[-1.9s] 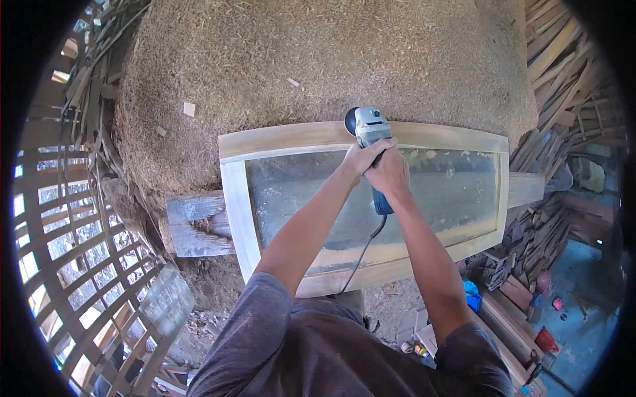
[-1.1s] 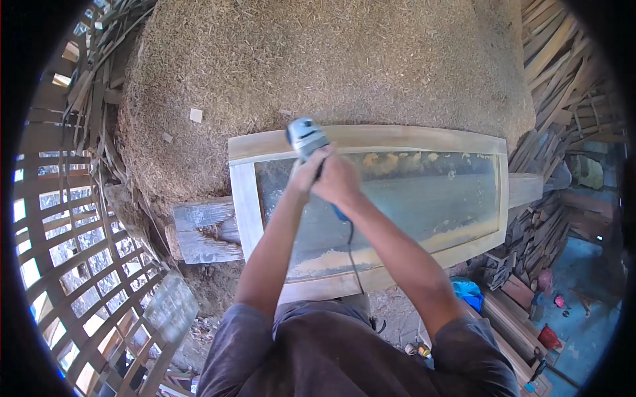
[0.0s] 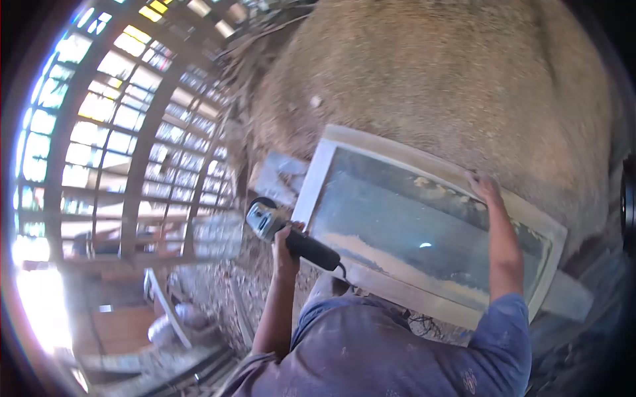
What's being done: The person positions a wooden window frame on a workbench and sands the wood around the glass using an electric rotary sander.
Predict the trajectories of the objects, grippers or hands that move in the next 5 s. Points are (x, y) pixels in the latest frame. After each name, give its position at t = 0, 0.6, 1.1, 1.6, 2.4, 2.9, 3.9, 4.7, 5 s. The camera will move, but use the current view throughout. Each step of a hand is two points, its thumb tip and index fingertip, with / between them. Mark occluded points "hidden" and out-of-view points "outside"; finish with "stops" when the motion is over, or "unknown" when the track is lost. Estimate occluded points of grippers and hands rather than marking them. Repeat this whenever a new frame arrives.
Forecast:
electric rotary sander: (280, 232) (296, 250) (296, 255) (292, 281) (300, 273) (314, 251) (484, 207) (414, 170) (463, 191)
wooden window frame with dusty glass: (422, 228) (410, 238) (414, 227) (408, 240) (410, 240) (425, 243) stops
left hand: (285, 228)/(293, 223) (302, 248)/(310, 243) (305, 257)/(309, 248) (301, 278)/(301, 270) (308, 272)/(309, 263) (328, 253)/(331, 245) (496, 213)/(491, 215) (424, 171)/(424, 176) (476, 196)/(473, 200)
right hand: (465, 174)/(477, 175) (469, 188)/(478, 194) (465, 177)/(472, 179) (381, 144)/(392, 145) (377, 152)/(389, 153) (377, 160)/(384, 148) (472, 218)/(490, 214) (403, 186)/(415, 186) (450, 205)/(465, 202)

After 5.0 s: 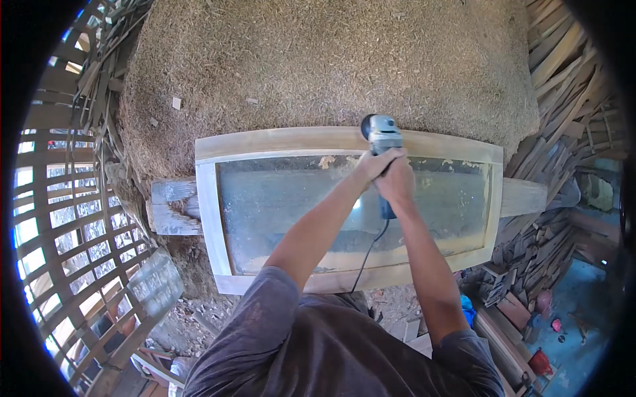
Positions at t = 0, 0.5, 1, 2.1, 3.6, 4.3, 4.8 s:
electric rotary sander: (385, 145) (324, 144) (324, 142) (370, 144) (453, 152) (394, 144) (364, 140)
left hand: (404, 148)/(398, 149) (339, 143)/(337, 143) (339, 140)/(340, 143) (387, 149)/(384, 150) (464, 161)/(450, 160) (414, 147)/(406, 148) (382, 141)/(369, 141)
right hand: (374, 167)/(390, 156) (319, 168)/(330, 164) (319, 168)/(329, 164) (361, 169)/(375, 158) (443, 166)/(456, 160) (388, 168)/(400, 162) (360, 168)/(369, 164)

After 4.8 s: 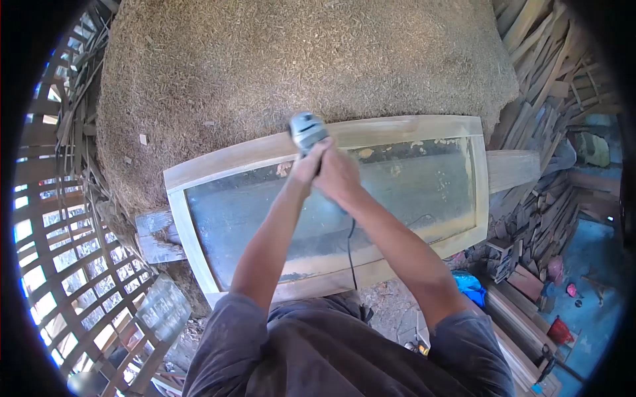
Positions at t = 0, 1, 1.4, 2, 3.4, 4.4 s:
electric rotary sander: (313, 142) (425, 132) (437, 132) (311, 149) (245, 171) (398, 152)
left hand: (330, 139)/(322, 141) (441, 138)/(430, 140) (453, 139)/(441, 141) (327, 145)/(324, 147) (253, 166)/(263, 169) (417, 158)/(404, 163)
right hand: (313, 172)/(323, 165) (416, 152)/(432, 141) (429, 151)/(442, 142) (319, 175)/(329, 168) (257, 196)/(265, 184) (392, 175)/(407, 161)

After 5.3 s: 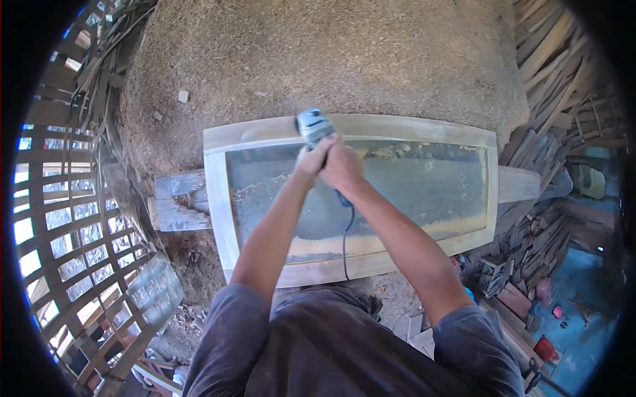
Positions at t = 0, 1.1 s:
electric rotary sander: (320, 137) (462, 151)
left hand: (334, 136)/(331, 141) (477, 156)/(464, 159)
right hand: (319, 163)/(329, 159) (460, 167)/(468, 158)

